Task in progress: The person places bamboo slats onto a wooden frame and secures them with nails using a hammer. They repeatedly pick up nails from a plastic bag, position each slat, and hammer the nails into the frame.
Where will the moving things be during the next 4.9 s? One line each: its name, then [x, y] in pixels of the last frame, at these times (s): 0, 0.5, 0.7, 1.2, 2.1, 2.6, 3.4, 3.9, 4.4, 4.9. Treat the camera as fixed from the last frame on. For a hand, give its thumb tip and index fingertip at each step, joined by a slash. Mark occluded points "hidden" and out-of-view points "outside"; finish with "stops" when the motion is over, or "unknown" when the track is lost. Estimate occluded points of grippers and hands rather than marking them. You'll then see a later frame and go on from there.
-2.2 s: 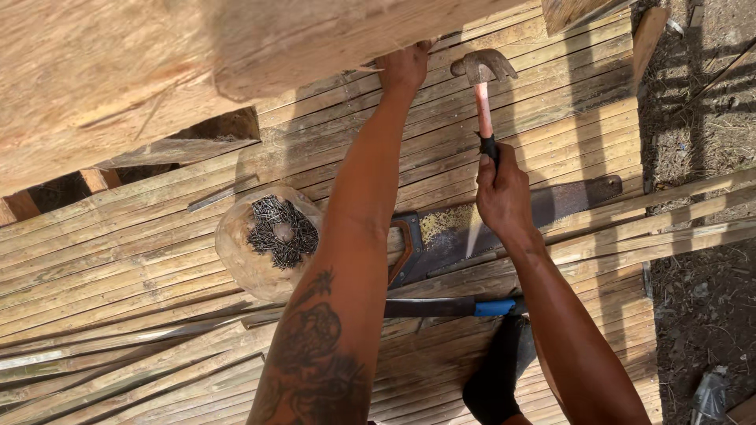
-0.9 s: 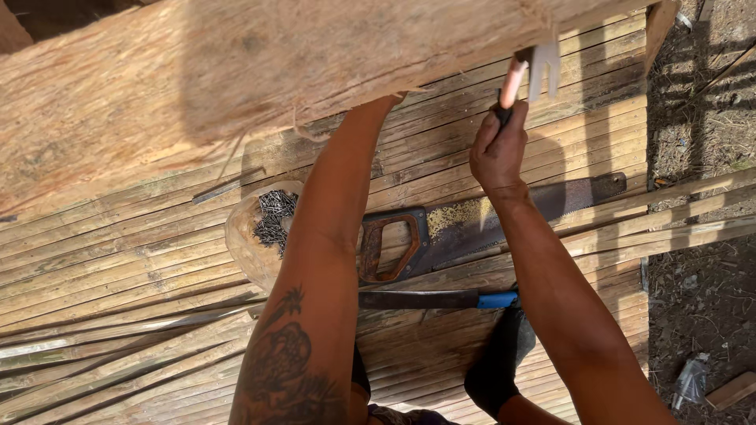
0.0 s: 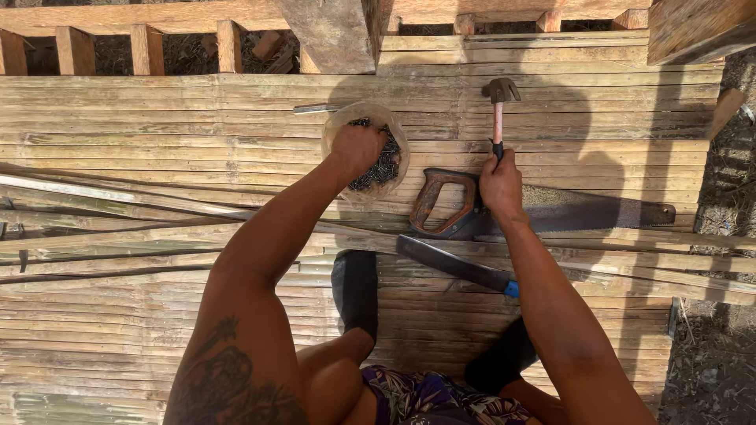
claw hammer: [499, 122] [495, 122] [496, 124] [502, 106] [490, 65] [507, 88] [474, 69] [471, 92] [446, 81] [450, 69]
left hand: [368, 150]/[376, 139] [375, 143]/[383, 140] [371, 150]/[379, 140] [442, 45]/[452, 38] [432, 59]/[426, 48] [429, 59]/[422, 45] [373, 165]/[376, 175] [383, 148]/[377, 138] [386, 133]/[387, 130] [393, 36]/[391, 44]
right hand: [492, 155]/[497, 159] [489, 155]/[494, 161] [491, 153]/[495, 160] [497, 140]/[498, 147] [489, 105]/[493, 112] [501, 91]/[517, 64] [473, 105]/[479, 113] [472, 125]/[477, 131] [454, 116]/[461, 112] [456, 103]/[456, 107]

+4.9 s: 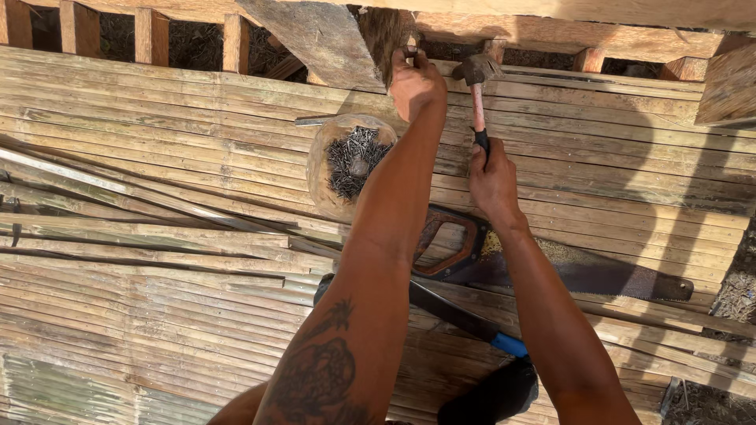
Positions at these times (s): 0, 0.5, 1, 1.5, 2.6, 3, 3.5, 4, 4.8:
claw hammer: [478, 109] [445, 87] [473, 84] [449, 76] [455, 158] [489, 165] stops
long bamboo slat: hidden hidden hidden hidden [246, 308] [246, 308] [255, 316] [277, 310] [329, 308]
left hand: [422, 58]/[419, 64] [405, 66]/[398, 66] [417, 100]/[400, 91] [431, 151]/[420, 127] [356, 173]/[362, 160] [295, 230]/[297, 222] [280, 273]/[270, 269] [281, 267]/[283, 259] [345, 270]/[349, 253]
right hand: [478, 149]/[477, 151] [453, 119]/[455, 114] [465, 113]/[464, 111] [455, 127]/[460, 127] [463, 208]/[474, 192] [346, 295]/[348, 288] [325, 293]/[324, 283] [339, 280]/[350, 264] [366, 272]/[370, 260]

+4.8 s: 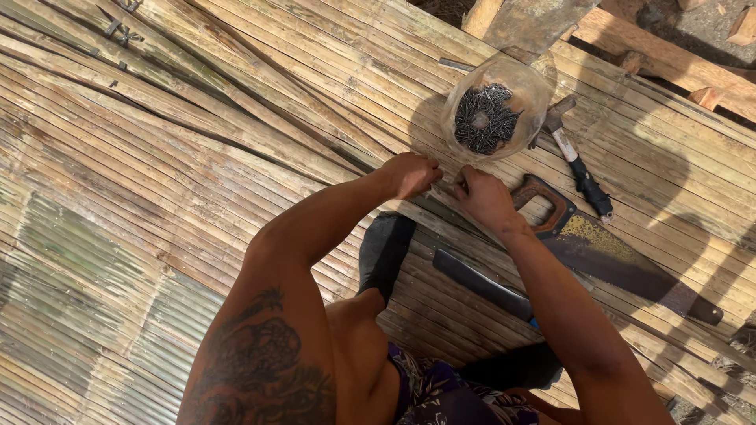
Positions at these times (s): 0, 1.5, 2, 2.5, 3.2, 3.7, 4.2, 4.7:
hand saw: [608, 256] [608, 256] [608, 256] [608, 256] [608, 256] [648, 277] [705, 273] [650, 262]
plastic bag of nails: [494, 112] [494, 112] [494, 112] [494, 112] [482, 129] [530, 112] stops
long bamboo slat: [446, 189] [517, 102] [504, 118] [593, 53] [594, 55] [605, 74] [626, 75] [639, 68]
left hand: [429, 189]/[437, 177] [544, 166]/[562, 148] [528, 157]/[527, 149] [534, 57]/[547, 53] [584, 74]/[575, 77] [642, 121]/[668, 114] [623, 107]/[643, 101] [666, 117]/[683, 107]
right hand: [458, 190]/[465, 182] [575, 191]/[577, 175] [599, 220]/[618, 203] [593, 127]/[616, 107] [518, 158]/[531, 146] [562, 204]/[578, 214] [603, 268]/[620, 270] [576, 308]/[592, 304]

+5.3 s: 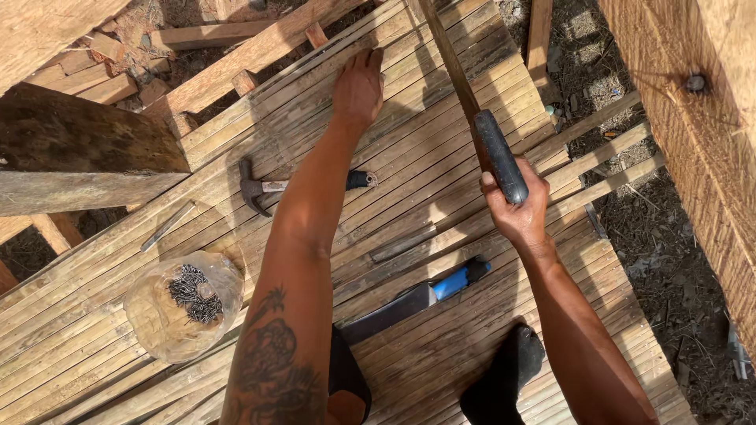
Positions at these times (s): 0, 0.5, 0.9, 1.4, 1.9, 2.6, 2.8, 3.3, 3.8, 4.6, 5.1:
hand saw: [467, 94] [462, 40] [454, 34] [438, 14] [445, 29] [462, 49] [452, 48] [440, 19] [453, 30] [367, 140] [205, 194]
long bamboo slat: [254, 132] [263, 118] [263, 117] [268, 128] [261, 120] [267, 122] [240, 151] [273, 116] [259, 106] [175, 208] [94, 259]
left hand: [380, 75]/[378, 48] [406, 44]/[420, 14] [400, 49]/[425, 22] [412, 49]/[412, 30] [410, 47]/[416, 26] [417, 46]/[415, 27] [391, 34]/[380, 19] [420, 29]/[402, 30] [418, 19]/[403, 39] [264, 178]/[264, 167] [139, 244]/[116, 229]
right hand: [484, 179]/[492, 170] [494, 116]/[504, 122] [490, 114]/[490, 102] [475, 90]/[471, 82] [475, 119]/[481, 99] [500, 135]/[499, 125] [476, 98]/[477, 91] [465, 82]/[468, 77] [483, 107]/[486, 100] [404, 219]/[413, 219] [288, 267]/[303, 263]

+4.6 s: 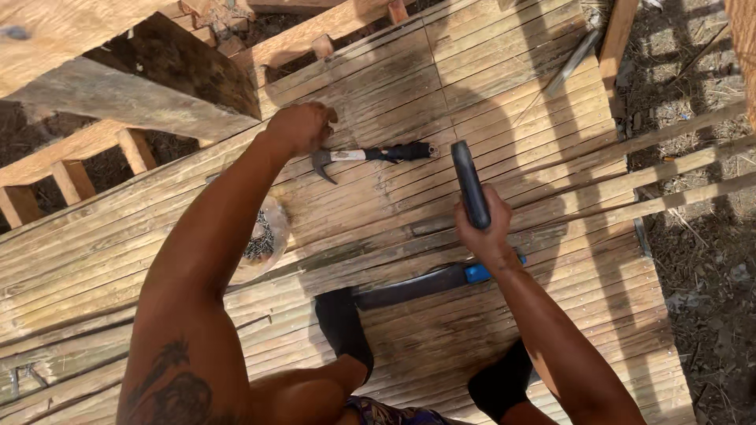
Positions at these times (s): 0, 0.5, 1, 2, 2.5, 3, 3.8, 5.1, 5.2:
hand saw: [446, 112] [296, 130] [282, 143] [260, 170] [262, 164] [269, 179] [248, 147] [254, 165] [261, 164]
long bamboo slat: [242, 144] [156, 178] [161, 178] [172, 170] [155, 170] [158, 168] [150, 164] [163, 175] [149, 154]
left hand: [328, 133]/[329, 122] [197, 172]/[179, 155] [203, 154]/[194, 151] [237, 147]/[202, 129] [224, 140]/[212, 158] [236, 129]/[224, 157] [237, 129]/[217, 158] stops
right hand: [460, 198]/[469, 200] [343, 220]/[357, 219] [311, 234]/[325, 233] [287, 243]/[301, 245] [290, 244]/[301, 243] [299, 264]/[302, 254] [277, 219]/[279, 215] [282, 234]/[280, 223] [288, 243]/[284, 233]

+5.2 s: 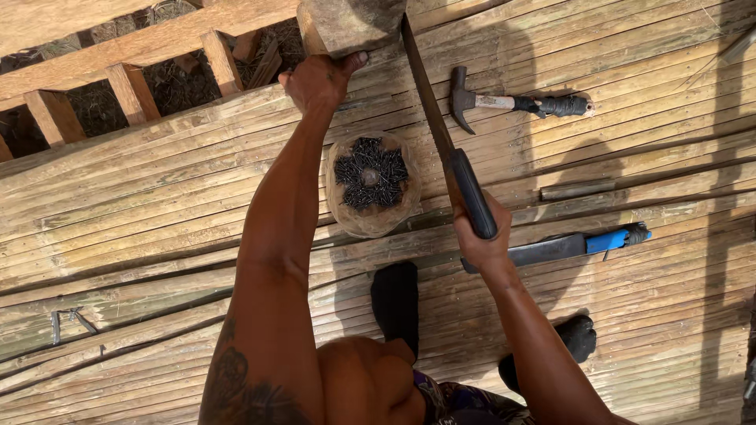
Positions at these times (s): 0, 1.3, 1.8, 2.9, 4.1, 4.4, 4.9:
hand saw: [433, 116] [500, 90] [653, 121] [608, 171] stops
long bamboo slat: [266, 94] [260, 113] [261, 144] [235, 188] [220, 239] [242, 296] [263, 295]
short bamboo slat: hidden [569, 107] [569, 107] [643, 112] [513, 193] [517, 154] [552, 122]
left hand: [366, 76]/[336, 109] [347, 98]/[332, 104] [451, 116]/[460, 87] [424, 135]/[413, 129] [371, 160]/[342, 161] [385, 256]/[366, 255] [391, 186]/[383, 181]
right hand: [451, 203]/[446, 192] [500, 210]/[502, 211] [534, 206]/[552, 203] [512, 107]/[523, 87] [480, 122]/[492, 151] [459, 134]/[475, 120] [500, 104]/[502, 85]

